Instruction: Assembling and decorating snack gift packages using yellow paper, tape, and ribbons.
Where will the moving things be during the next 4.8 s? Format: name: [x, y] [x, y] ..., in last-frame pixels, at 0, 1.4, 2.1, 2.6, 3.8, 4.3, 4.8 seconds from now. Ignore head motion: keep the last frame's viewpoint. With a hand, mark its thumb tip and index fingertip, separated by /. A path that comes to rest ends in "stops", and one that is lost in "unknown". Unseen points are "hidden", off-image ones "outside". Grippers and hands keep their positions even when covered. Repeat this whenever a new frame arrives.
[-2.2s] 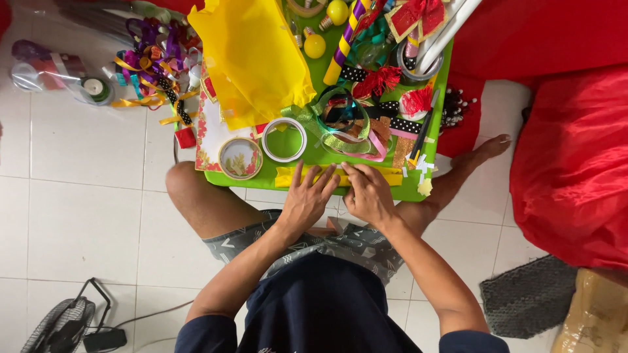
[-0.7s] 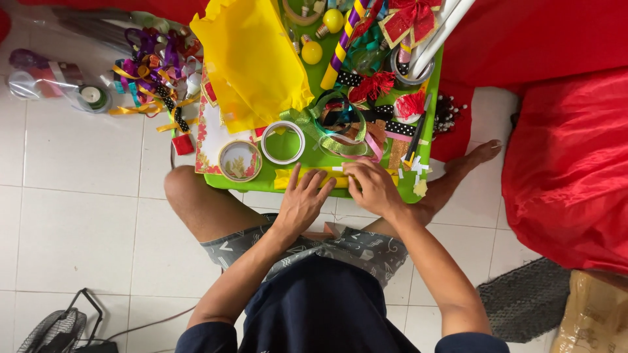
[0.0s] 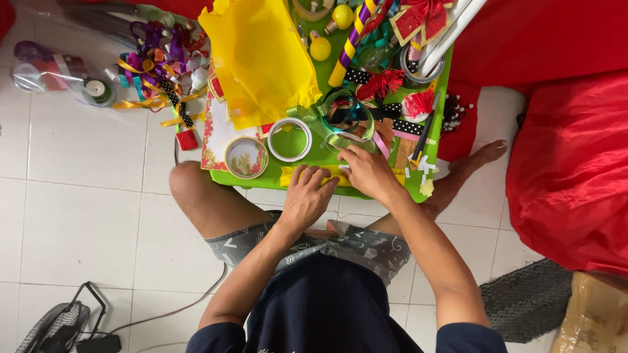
small white tape backing strip: [343, 167] hidden hidden hidden hidden hidden [374, 173]
left hand: [334, 182]/[336, 180] [333, 171]/[336, 161] stops
right hand: [346, 173]/[343, 163] [341, 174]/[345, 171] [341, 174]/[347, 170] [342, 175]/[348, 170] [342, 176]/[349, 165] [343, 176]/[352, 167] [366, 177]/[371, 168]

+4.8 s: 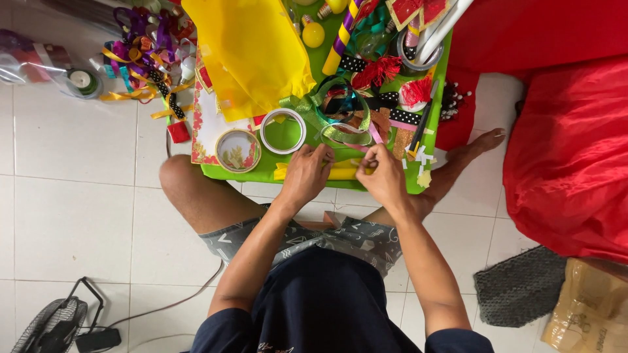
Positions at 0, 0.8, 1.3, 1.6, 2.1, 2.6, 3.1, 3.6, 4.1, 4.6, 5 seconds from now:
small white tape backing strip: [371, 165] [412, 157] hidden hidden hidden hidden hidden hidden hidden hidden hidden
left hand: [330, 166]/[331, 157] [329, 172]/[334, 173] [323, 173]/[331, 172] stops
right hand: [362, 168]/[367, 159] [412, 169]/[408, 157] [394, 169]/[391, 161] [394, 164]/[392, 162] [379, 184]/[373, 171] [386, 184]/[385, 170] [397, 191]/[385, 179] [400, 185]/[391, 174] [390, 179]/[395, 172] stops

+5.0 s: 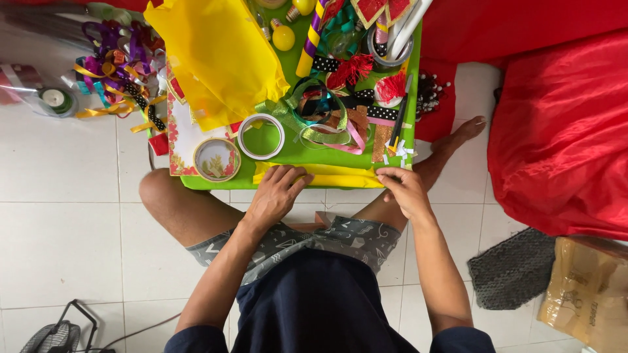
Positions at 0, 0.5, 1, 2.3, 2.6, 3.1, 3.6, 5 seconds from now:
yellow paper-wrapped tube: [320, 176] [319, 175] [318, 173] [318, 139] [314, 166] [317, 203] [313, 187] [324, 159]
left hand: [301, 181]/[310, 179] [302, 179]/[310, 176] [310, 198]/[320, 179] [310, 175]/[310, 151] [311, 181]/[317, 160] [317, 204]/[327, 178] [281, 202]/[263, 195] [313, 183]/[316, 180]
right hand: [379, 177]/[377, 172] [334, 194]/[328, 185] [314, 207]/[323, 182] [372, 196]/[382, 175] [318, 219]/[311, 192] [324, 234]/[313, 213] [322, 213]/[321, 196] [310, 163]/[313, 131]

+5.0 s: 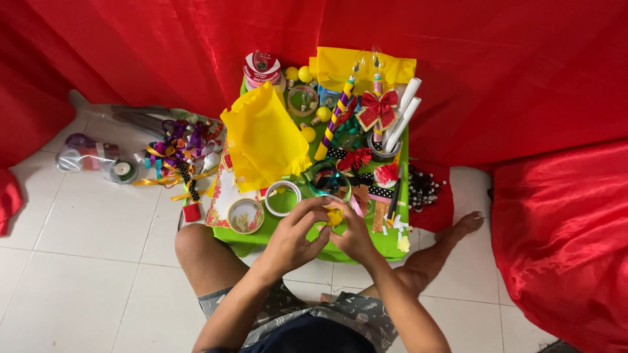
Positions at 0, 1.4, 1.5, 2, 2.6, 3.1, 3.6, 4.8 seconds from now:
yellow paper-wrapped tube: [335, 217] [341, 233] [341, 236] [342, 240] [344, 237] [341, 229] [342, 222] [330, 237]
left hand: [327, 223]/[330, 218] [338, 245]/[335, 241] [338, 245]/[342, 236] [339, 249]/[343, 242] [336, 235]/[333, 234] [341, 238]/[339, 229] [339, 226]/[335, 215] [318, 210]/[318, 208]
right hand: [322, 229]/[327, 202] [353, 237]/[351, 239] [355, 239]/[355, 242] [351, 244]/[361, 247] [349, 247]/[361, 249] [348, 244]/[354, 243] [349, 243]/[354, 202] [336, 247]/[321, 238]

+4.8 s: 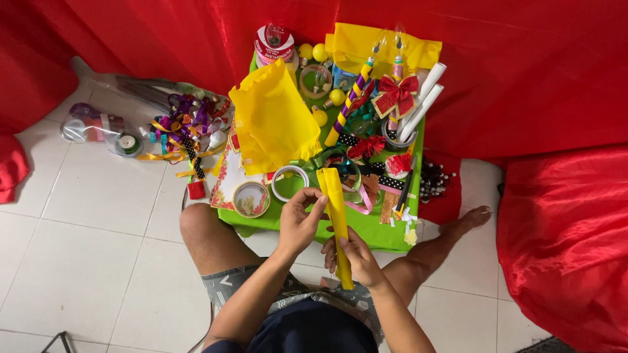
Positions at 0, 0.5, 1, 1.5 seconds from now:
yellow paper-wrapped tube: [338, 227] [337, 211] [333, 221] [327, 215]
left hand: [327, 199]/[326, 197] [336, 207]/[323, 185] [325, 204]/[313, 183] [345, 223]/[339, 206]
right hand: [343, 237]/[328, 227] [332, 236]/[337, 219] [332, 246]/[329, 232] [331, 244]/[341, 230]

